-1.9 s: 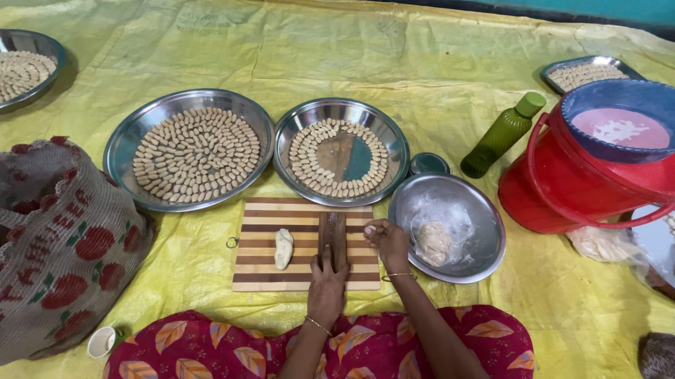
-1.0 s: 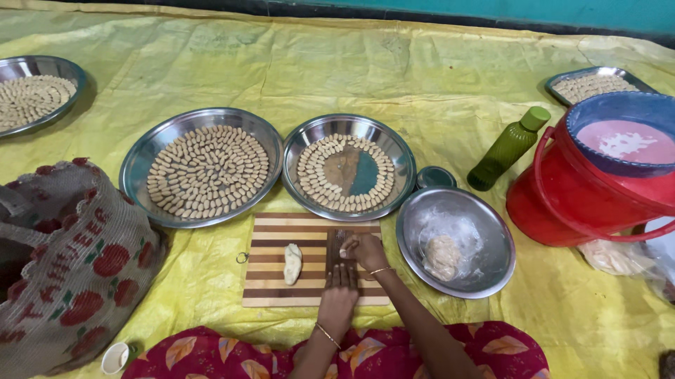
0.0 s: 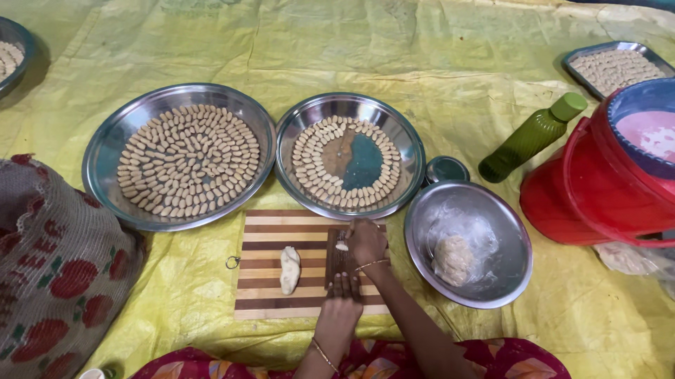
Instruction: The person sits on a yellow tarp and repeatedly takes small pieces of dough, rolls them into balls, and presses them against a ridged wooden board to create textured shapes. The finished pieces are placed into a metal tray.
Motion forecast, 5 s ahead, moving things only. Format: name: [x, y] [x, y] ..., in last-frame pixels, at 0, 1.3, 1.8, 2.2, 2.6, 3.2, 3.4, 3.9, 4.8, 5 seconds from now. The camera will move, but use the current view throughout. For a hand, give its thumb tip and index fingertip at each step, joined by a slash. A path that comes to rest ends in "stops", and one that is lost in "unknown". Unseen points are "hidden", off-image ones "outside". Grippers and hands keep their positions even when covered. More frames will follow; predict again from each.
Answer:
ridged dark wooden paddle: [341, 260] [345, 271] [345, 271] [345, 271] [345, 271] [352, 269] [348, 264] [310, 294] stops
small dough piece: [342, 245] [360, 219] [353, 183] [354, 185] hidden hidden hidden hidden hidden hidden
left hand: [351, 313]/[350, 317] [338, 313]/[333, 308] [278, 253]/[280, 240] [281, 252]/[282, 239] [280, 249]/[281, 236] [297, 270]/[298, 260] [302, 279]/[304, 268] [293, 260]/[283, 248] [281, 259]/[290, 249] [280, 263]/[292, 249]
right hand: [349, 240]/[351, 239] [365, 222]/[365, 215] [360, 180]/[354, 179] [354, 184]/[354, 179] [354, 228]/[354, 221] [340, 307]/[365, 292] [355, 296]/[363, 285] [328, 333]/[333, 314] stops

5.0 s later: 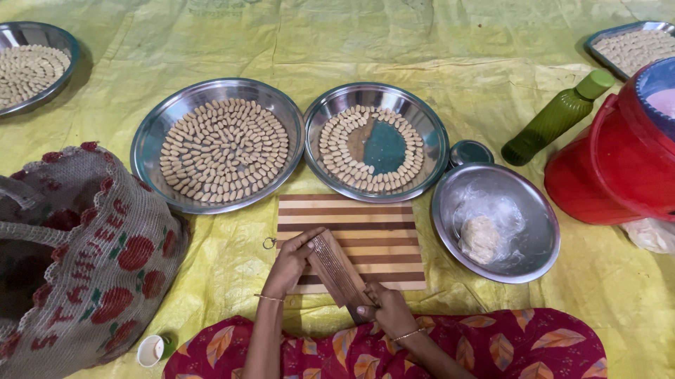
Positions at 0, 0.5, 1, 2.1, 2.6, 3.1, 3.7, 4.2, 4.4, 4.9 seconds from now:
ridged dark wooden paddle: [339, 274] [341, 272] [452, 258] [466, 292] [487, 285] [497, 279] [508, 264] [397, 241] [356, 243] [356, 243]
elongated lump of dough: [322, 248] [322, 248] [322, 248] [322, 248] [322, 248] [322, 248] [322, 248] [317, 246] [303, 250] [286, 254]
left hand: [314, 242]/[324, 230] [316, 243]/[325, 225] [290, 229]/[293, 214] [321, 237]/[328, 227] [374, 235]/[348, 222] [359, 223]/[333, 209] [424, 256]/[429, 241] [325, 258]/[318, 247] [304, 263]/[301, 253] [292, 265]/[291, 257]
right hand: [357, 309]/[361, 293] [358, 307]/[359, 290] [484, 282]/[482, 268] [498, 312]/[495, 297] [519, 301]/[523, 290] [528, 300]/[530, 291] [533, 288]/[543, 276] [387, 255]/[381, 254] [327, 268]/[329, 267] [327, 248]/[314, 242]

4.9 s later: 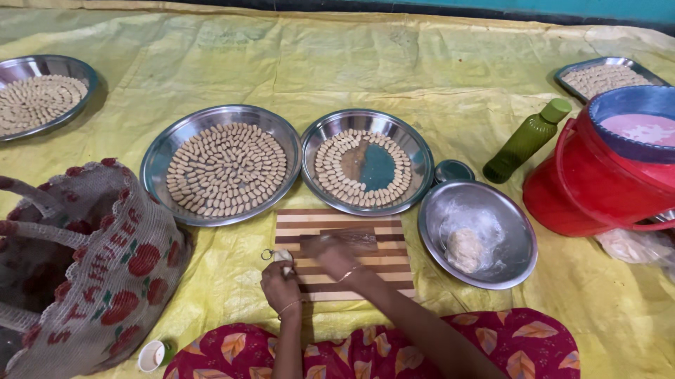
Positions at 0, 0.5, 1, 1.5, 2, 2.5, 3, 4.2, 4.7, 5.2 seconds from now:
elongated lump of dough: [283, 261] [284, 260] [283, 259] [283, 261] [308, 261] [384, 277] [376, 276] [373, 265] [368, 267] [365, 265]
left hand: [289, 272]/[287, 263] [291, 272]/[291, 265] [292, 272]/[291, 265] [295, 268]/[277, 262] [305, 266]/[300, 249] [386, 300]/[375, 279] [370, 279]/[378, 275] [375, 278]/[366, 271] [374, 276]/[365, 271] [363, 274]/[359, 272]
right hand: [321, 255]/[310, 249] [389, 255]/[392, 255] [385, 251]/[391, 253] [346, 252]/[352, 228] [343, 262]/[352, 233] [394, 239]/[387, 249] [384, 236]/[378, 245] [377, 237]/[378, 239] [373, 229]/[371, 240] [368, 232]/[366, 241]

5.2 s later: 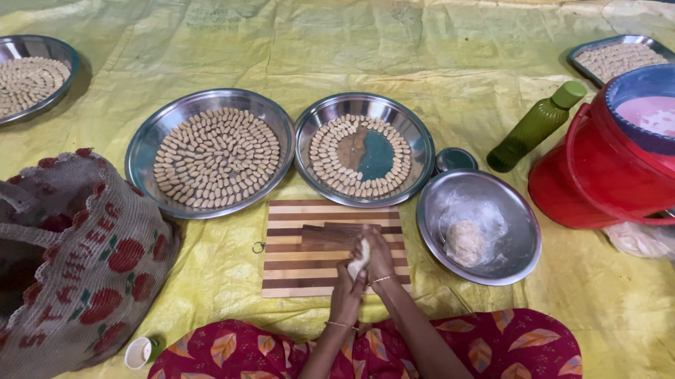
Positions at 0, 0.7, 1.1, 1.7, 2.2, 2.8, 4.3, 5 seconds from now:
elongated lump of dough: [360, 260] [358, 259] [360, 261] [360, 261] [357, 259] [360, 263] [359, 276] [353, 266]
left hand: [358, 269]/[355, 266] [355, 267]/[353, 262] [358, 266]/[357, 265] [359, 268]/[359, 265] [357, 271]/[361, 266] [346, 266]/[354, 266] [352, 265]/[366, 277] [362, 268]/[355, 261]
right hand: [363, 226]/[360, 235] [359, 229]/[354, 242] [367, 224]/[364, 239] [363, 231]/[359, 235] [360, 228]/[359, 242] [358, 229]/[358, 247] [350, 230]/[361, 252] [352, 230]/[352, 243]

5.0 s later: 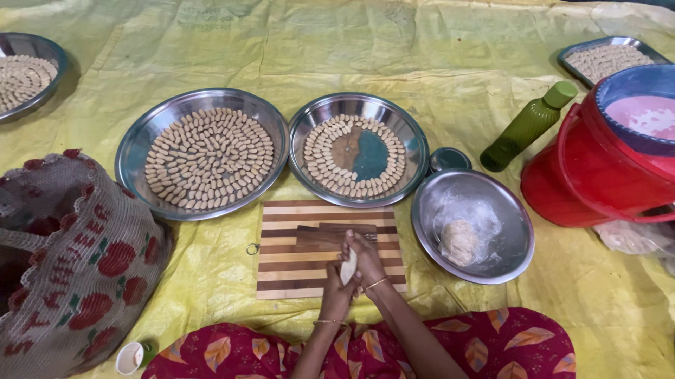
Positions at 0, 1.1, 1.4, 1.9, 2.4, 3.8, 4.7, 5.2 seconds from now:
elongated lump of dough: [348, 266] [324, 257] [330, 260] [329, 267] [341, 256] [329, 253] [328, 253] [316, 253]
left hand: [357, 268]/[351, 262] [321, 260]/[324, 253] [334, 259]/[334, 245] [317, 256]/[332, 259] [325, 262]/[335, 264] [315, 265]/[323, 251] [322, 277]/[324, 251] [307, 256]/[308, 236]
right hand: [348, 230]/[348, 244] [329, 262]/[323, 250] [336, 255]/[335, 251] [336, 259]/[333, 235] [359, 239]/[357, 230] [342, 249]/[336, 250] [344, 251]/[332, 240] [325, 263]/[324, 248]

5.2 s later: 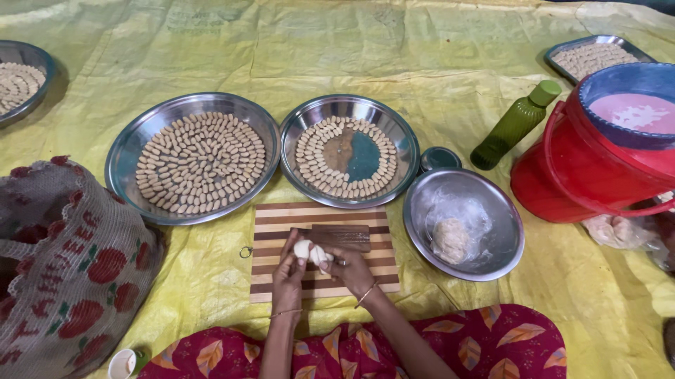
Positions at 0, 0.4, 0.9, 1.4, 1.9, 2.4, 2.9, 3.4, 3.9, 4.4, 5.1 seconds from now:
elongated lump of dough: [313, 254] [304, 265] [305, 266] [325, 278] [341, 266] [331, 263] [317, 268] [322, 265] [330, 264] [326, 267] [350, 293]
left hand: [304, 257]/[304, 237] [291, 256]/[283, 261] [303, 257]/[296, 255] [313, 258]/[324, 269] [351, 269]/[342, 253] [338, 264]/[336, 265] [320, 262]/[330, 270] [320, 264]/[321, 264] [335, 265]/[326, 253] [328, 262]/[323, 256] [300, 277]/[330, 245]
right hand: [322, 264]/[321, 249] [317, 266]/[313, 257] [320, 257]/[313, 260] [327, 256]/[330, 266] [348, 240]/[349, 254] [333, 246]/[339, 252] [325, 251]/[333, 257] [330, 250]/[333, 253] [337, 244]/[336, 249] [336, 245]/[335, 256] [371, 268]/[359, 214]

